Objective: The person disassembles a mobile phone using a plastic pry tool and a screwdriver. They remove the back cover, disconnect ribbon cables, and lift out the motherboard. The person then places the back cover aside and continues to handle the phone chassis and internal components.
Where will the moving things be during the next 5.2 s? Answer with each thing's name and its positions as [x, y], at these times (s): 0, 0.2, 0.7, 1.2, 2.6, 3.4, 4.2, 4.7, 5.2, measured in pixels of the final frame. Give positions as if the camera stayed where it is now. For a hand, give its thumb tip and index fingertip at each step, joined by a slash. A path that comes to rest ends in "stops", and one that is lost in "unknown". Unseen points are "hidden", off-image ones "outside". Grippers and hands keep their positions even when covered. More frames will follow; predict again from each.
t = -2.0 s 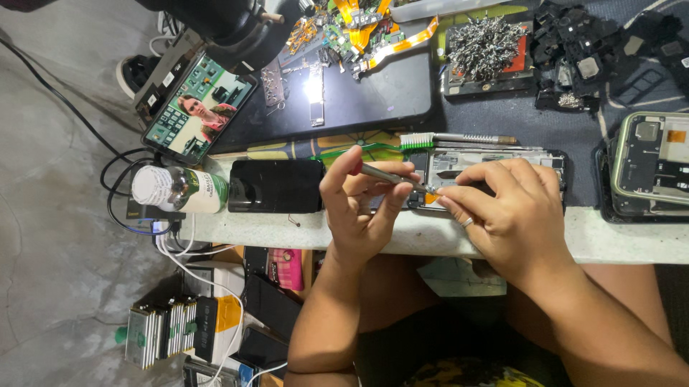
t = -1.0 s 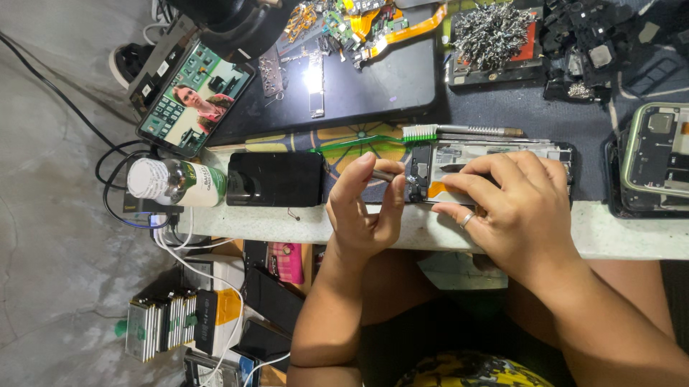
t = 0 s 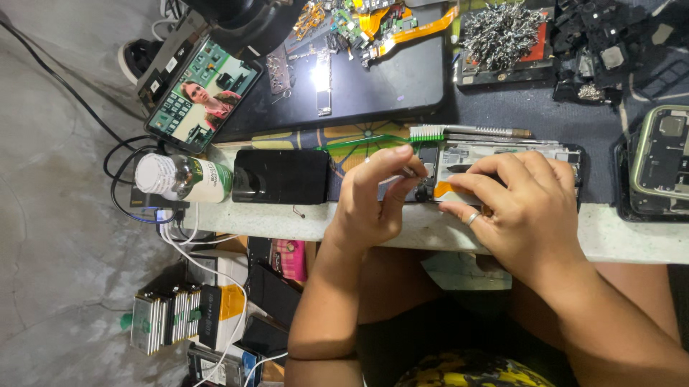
silver screwdriver with red cap: [409, 172] [409, 172] [409, 170] [407, 172] [398, 175] [383, 167] [385, 175] [385, 187] [397, 189]
left hand: [417, 174]/[405, 149] [415, 174]/[402, 154] [417, 174]/[399, 143] [423, 175]/[399, 148] [412, 177]/[382, 155] [405, 175]/[349, 143] [402, 180]/[357, 149] [399, 184]/[364, 168] [402, 189]/[380, 174]

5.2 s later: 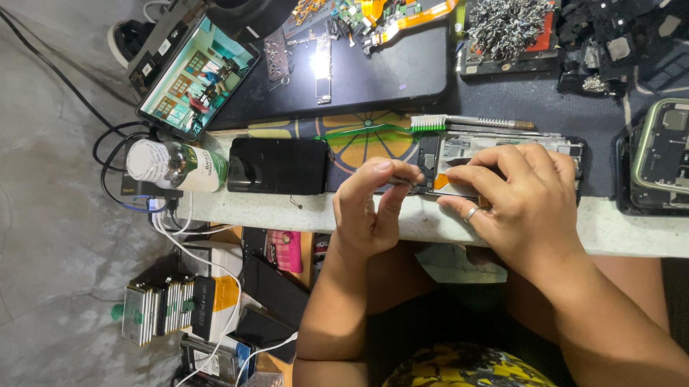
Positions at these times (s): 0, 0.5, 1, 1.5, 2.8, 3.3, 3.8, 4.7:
left hand: [404, 181]/[383, 165] [418, 180]/[384, 164] [416, 185]/[391, 169] [423, 182]/[385, 162] [411, 177]/[370, 163] [420, 186]/[367, 152] [426, 187]/[377, 154] [416, 180]/[378, 163]

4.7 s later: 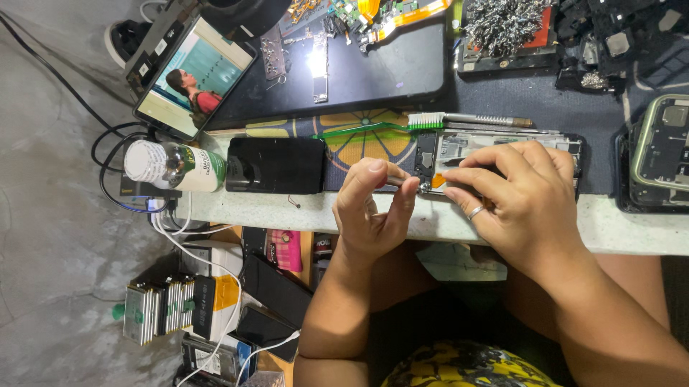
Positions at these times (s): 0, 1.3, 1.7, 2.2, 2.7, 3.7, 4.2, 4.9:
silver screwdriver with red cap: [395, 181] hidden hidden [427, 181] [417, 181] [419, 178] [403, 178] [379, 166]
left hand: [414, 178]/[375, 160] [433, 186]/[411, 175] [431, 187]/[413, 178] [418, 182]/[409, 167] [419, 184]/[393, 163] [422, 182]/[401, 161] [422, 179]/[388, 160] [405, 178]/[345, 147]

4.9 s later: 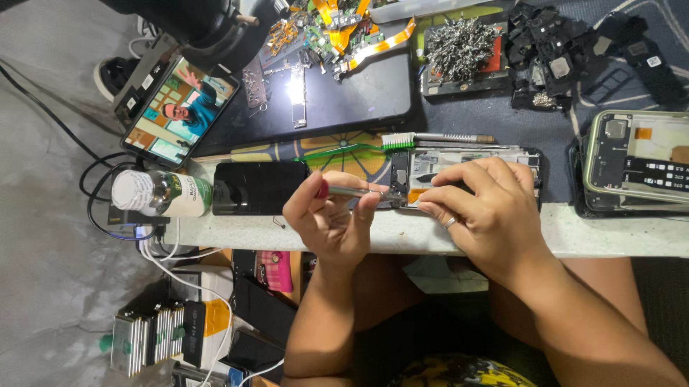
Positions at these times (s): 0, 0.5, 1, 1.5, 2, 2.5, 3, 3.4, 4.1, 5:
silver screwdriver with red cap: [353, 191] [377, 188] [335, 179] [339, 163] [337, 160] stops
metal precision knife: [453, 138] [453, 138] [453, 138] [453, 138] [453, 138] [469, 131] [489, 99] [360, 101] [346, 207] [348, 223]
left hand: [380, 201]/[319, 176] [398, 195]/[345, 167] [350, 173]/[326, 179] [347, 171]/[339, 172] [386, 146]/[388, 136] [455, 131]/[448, 131] [462, 106]/[475, 86] [370, 99]/[346, 75] [364, 193]/[354, 184] [371, 195]/[352, 197]
right hand: [424, 210]/[429, 199] [422, 211]/[425, 195] [426, 198]/[430, 186] [425, 194]/[429, 177] [429, 196]/[431, 182] [425, 198]/[431, 183] [423, 196]/[431, 184] [421, 198]/[430, 186] [437, 213]/[427, 187] [436, 210]/[430, 191]

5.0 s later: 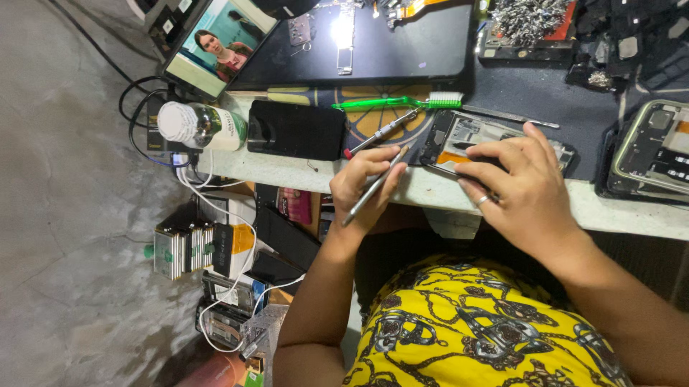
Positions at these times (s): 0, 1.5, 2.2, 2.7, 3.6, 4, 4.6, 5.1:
metal precision knife: [375, 186] [407, 217] [407, 214] [421, 222] [403, 210] [428, 219] stops
left hand: [404, 164]/[386, 165] [429, 186]/[409, 202] [429, 187]/[413, 197] [436, 187]/[424, 200] [426, 179]/[416, 182] [438, 188]/[426, 206] [436, 185]/[427, 201] [440, 187]/[424, 208]
right hand: [463, 185]/[462, 168] [461, 193]/[441, 160] [460, 189]/[443, 159] [458, 191]/[438, 162] [461, 195]/[436, 164] [459, 193]/[437, 162] stops

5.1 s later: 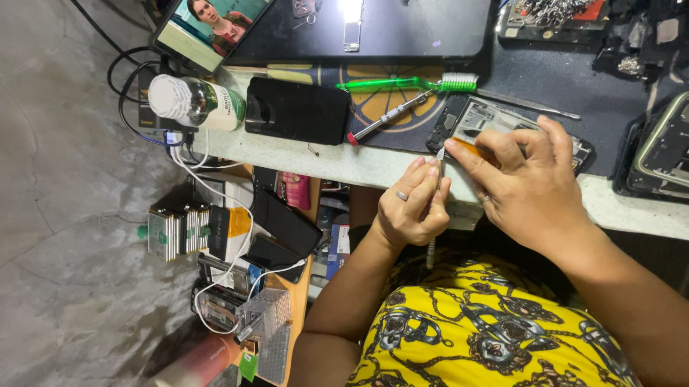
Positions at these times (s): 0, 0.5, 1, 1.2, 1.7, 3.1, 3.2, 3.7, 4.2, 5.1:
metal precision knife: [436, 207] [411, 211] [408, 204] [404, 203] [407, 135] [391, 194] [392, 201] [410, 207] [418, 209] [407, 205]
left hand: [449, 177]/[431, 197] [429, 182]/[416, 192] [427, 176]/[415, 187] [427, 175]/[412, 187] [431, 147]/[412, 133] [424, 167]/[400, 176] [424, 172]/[402, 181] [433, 175]/[407, 197] [431, 176]/[439, 158] [424, 184]/[425, 166]

